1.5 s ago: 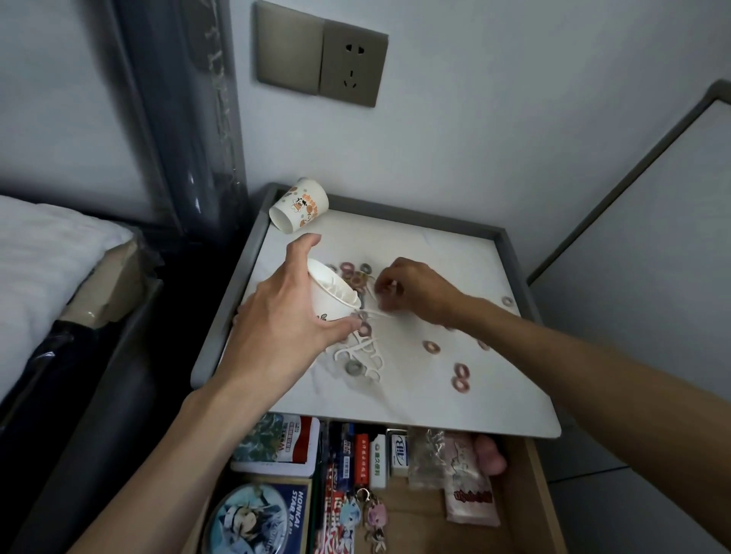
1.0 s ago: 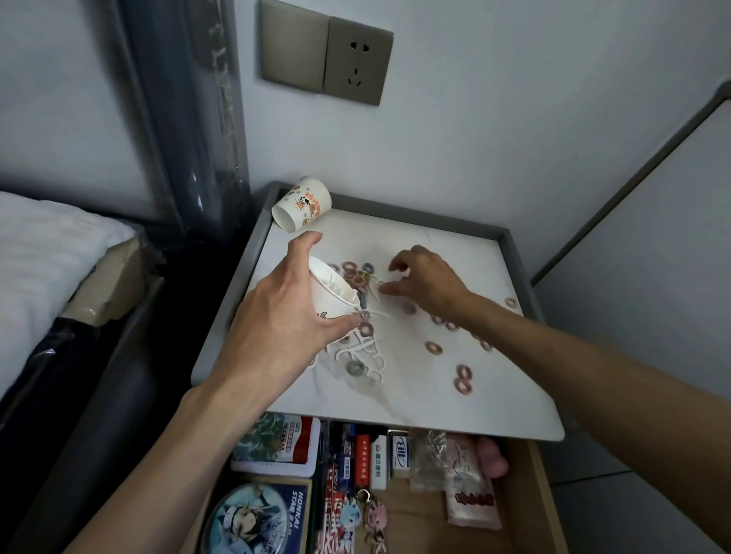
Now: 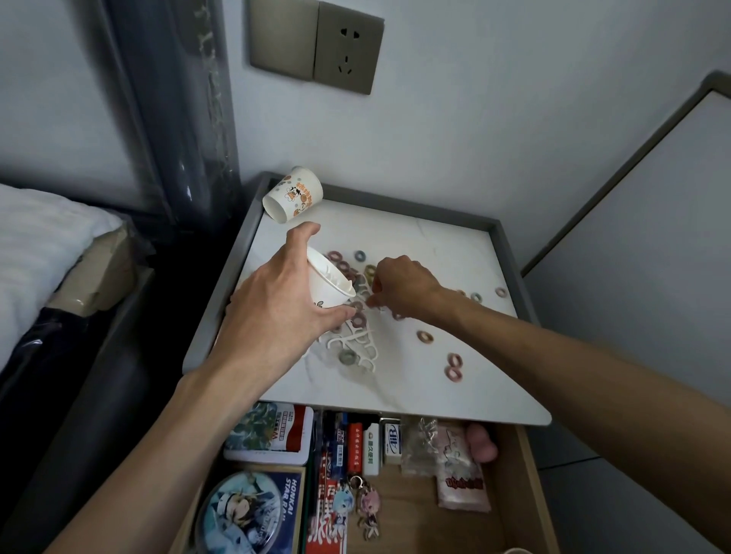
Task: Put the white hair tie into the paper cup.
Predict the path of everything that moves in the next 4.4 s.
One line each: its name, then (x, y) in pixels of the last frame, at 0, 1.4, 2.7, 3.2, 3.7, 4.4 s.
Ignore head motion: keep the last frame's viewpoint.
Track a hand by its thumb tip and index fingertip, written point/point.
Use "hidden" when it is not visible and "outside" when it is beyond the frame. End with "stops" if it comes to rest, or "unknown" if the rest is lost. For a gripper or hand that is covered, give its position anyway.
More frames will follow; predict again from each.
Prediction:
white paper cup with floss picks: (328, 281) (323, 280) (335, 280) (284, 257) (285, 259) (291, 261)
left hand: (359, 309)/(318, 221) (358, 306)/(315, 221) (370, 306)/(319, 214) (322, 281)/(271, 200) (319, 284)/(270, 201) (325, 286)/(277, 205)
right hand: (370, 299)/(383, 293) (404, 272)/(402, 275) (343, 240)/(329, 243) (383, 280)/(373, 285) (350, 305)/(360, 286) (383, 311)/(387, 314)

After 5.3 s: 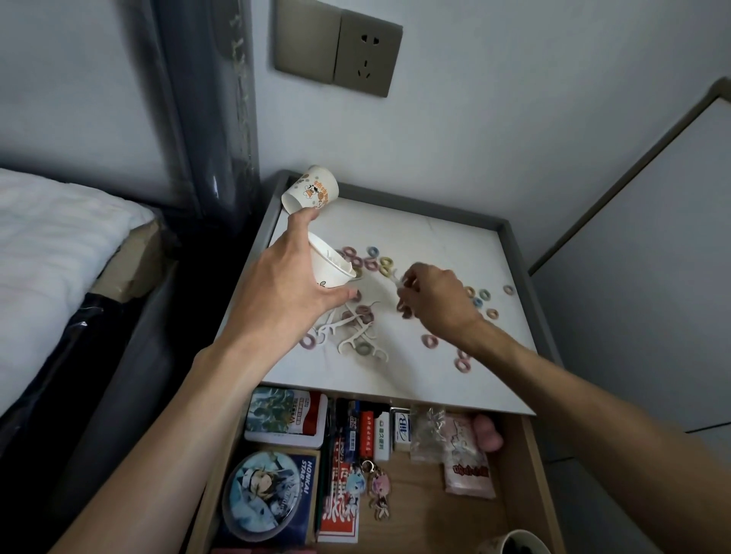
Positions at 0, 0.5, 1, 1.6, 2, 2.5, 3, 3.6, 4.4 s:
white paper cup with floss picks: (329, 264) (338, 270) (315, 252) (322, 253) (326, 255) (336, 263) (336, 267) (311, 251) (317, 251)
bunch of white floss picks: (360, 335) (360, 335) (355, 335) (368, 337) (380, 344) (392, 354) (373, 248) hidden hidden
left hand: (359, 291)/(319, 208) (368, 286)/(323, 201) (348, 278)/(300, 198) (351, 278)/(305, 198) (356, 281)/(312, 202) (363, 290)/(324, 208) (366, 295)/(326, 209) (345, 275)/(294, 194) (347, 276)/(301, 196)
right hand: (401, 287)/(402, 291) (342, 256)/(324, 255) (356, 339)/(346, 325) (371, 335)/(377, 332) (379, 335)/(380, 327) (402, 352)/(403, 351) (391, 245)/(379, 241) (366, 303)/(362, 289) (380, 306)/(387, 307)

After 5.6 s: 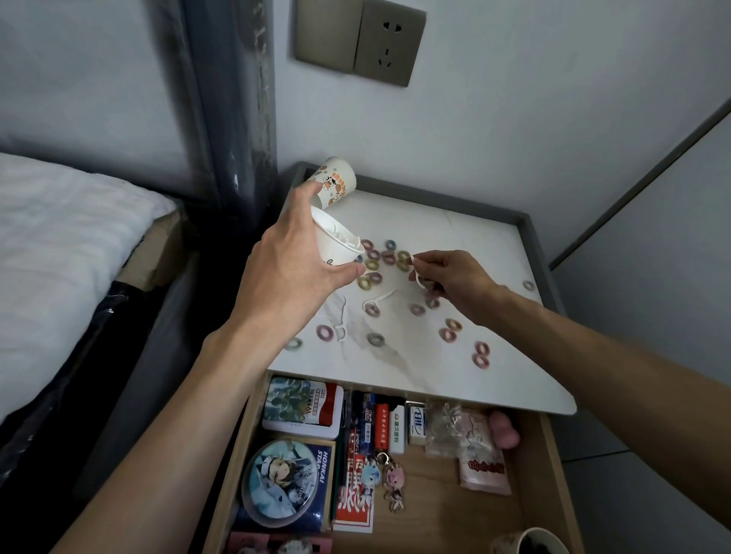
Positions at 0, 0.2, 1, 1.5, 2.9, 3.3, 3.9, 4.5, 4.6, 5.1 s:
white paper cup with floss picks: (336, 240) (338, 240) (337, 241) (336, 240) (305, 231) (327, 247) (319, 238) (269, 211) stops
white floss pick: (342, 320) (342, 320) (342, 320) (342, 320) (361, 258) (308, 209) (313, 214) hidden hidden hidden
left hand: (367, 264)/(322, 185) (368, 265)/(323, 186) (368, 266)/(325, 186) (368, 265)/(324, 184) (339, 254)/(287, 170) (362, 260)/(312, 178) (358, 256)/(303, 165) (307, 231)/(237, 152) stops
right hand: (414, 264)/(409, 267) (415, 268)/(408, 269) (417, 267)/(417, 276) (392, 294)/(377, 284) (384, 250)/(381, 248) (333, 229)/(313, 218) (326, 231)/(302, 224) (357, 274)/(366, 271) (360, 276)/(369, 274) (387, 262)/(391, 260)

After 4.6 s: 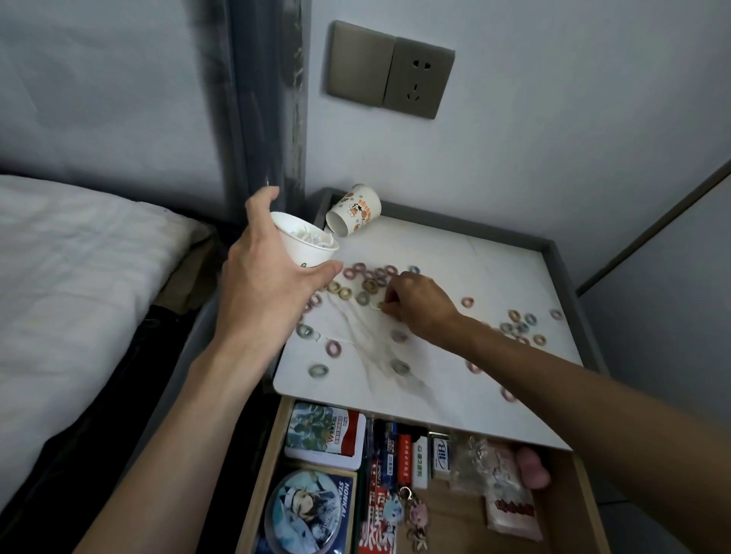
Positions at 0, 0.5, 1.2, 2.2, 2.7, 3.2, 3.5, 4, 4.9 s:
white paper cup with floss picks: (305, 243) (304, 243) (305, 243) (301, 251) (336, 270) (399, 296) (489, 387) (527, 543) outside
left hand: (342, 262)/(277, 188) (341, 263)/(278, 189) (341, 262)/(278, 188) (340, 273)/(279, 197) (369, 292)/(327, 205) (434, 336)/(396, 239) (536, 460)/(505, 346) (495, 520)/(504, 520) outside
right hand: (385, 302)/(394, 300) (412, 288)/(416, 287) (422, 300)/(413, 281) (392, 308)/(381, 294) (334, 261)/(319, 257) (410, 278)/(403, 298) (510, 370)/(524, 416) (554, 519)/outside (567, 502)/(548, 501)

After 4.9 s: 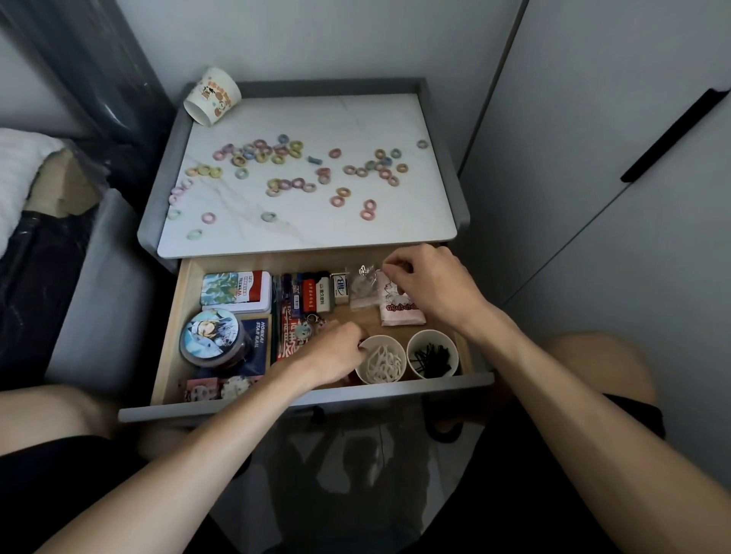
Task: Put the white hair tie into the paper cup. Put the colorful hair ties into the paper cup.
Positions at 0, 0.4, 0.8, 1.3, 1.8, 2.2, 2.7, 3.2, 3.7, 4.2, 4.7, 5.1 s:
paper cup with orange print: (212, 96) (212, 96) (212, 96) (221, 85) (222, 91) (229, 101) (262, 184) (269, 201) (270, 200) (272, 197) (283, 183) (284, 192)
bunch of colorful hair ties: (385, 166) (385, 166) (385, 166) (385, 166) (385, 166) (385, 166) (385, 166) (392, 161) (381, 162) (365, 153) (286, 154) hidden
left hand: (371, 349)/(369, 347) (308, 258)/(310, 244) (181, 154)/(183, 146) (132, 118)/(143, 118) (138, 117)/(149, 119) (126, 115)/(133, 111) (254, 137)/(240, 128) (279, 159)/(263, 143) (283, 163)/(269, 146) (290, 176)/(268, 142) (300, 190)/(269, 129) (306, 209)/(271, 136)
right hand: (386, 264)/(380, 272) (357, 247)/(350, 248) (236, 142)/(232, 127) (218, 116)/(206, 97) (209, 109)/(203, 69) (204, 99)/(221, 67) (239, 185)/(251, 134) (385, 153)/(395, 152) (375, 171)/(372, 164) (364, 154)/(358, 152) (286, 163)/(278, 153) (312, 170)/(310, 176)

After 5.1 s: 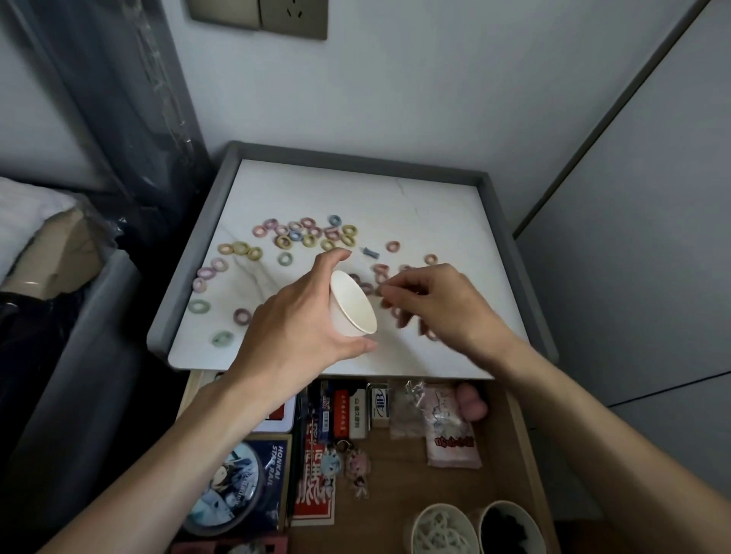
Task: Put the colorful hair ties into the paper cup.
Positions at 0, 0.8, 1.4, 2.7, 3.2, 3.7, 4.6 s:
pair of orange and pink hair ties: (401, 305) (401, 305) (401, 305) (402, 308) (357, 300) hidden hidden
small bunch of pastel hair ties: (413, 274) (413, 274) (413, 274) (413, 274) (414, 273) (414, 272) (354, 299)
right hand: (387, 287)/(382, 291) (435, 301)/(436, 302) (432, 319)/(427, 316) (402, 304)/(402, 299) (352, 322)/(335, 300) (406, 281)/(406, 269) (357, 318)/(336, 293)

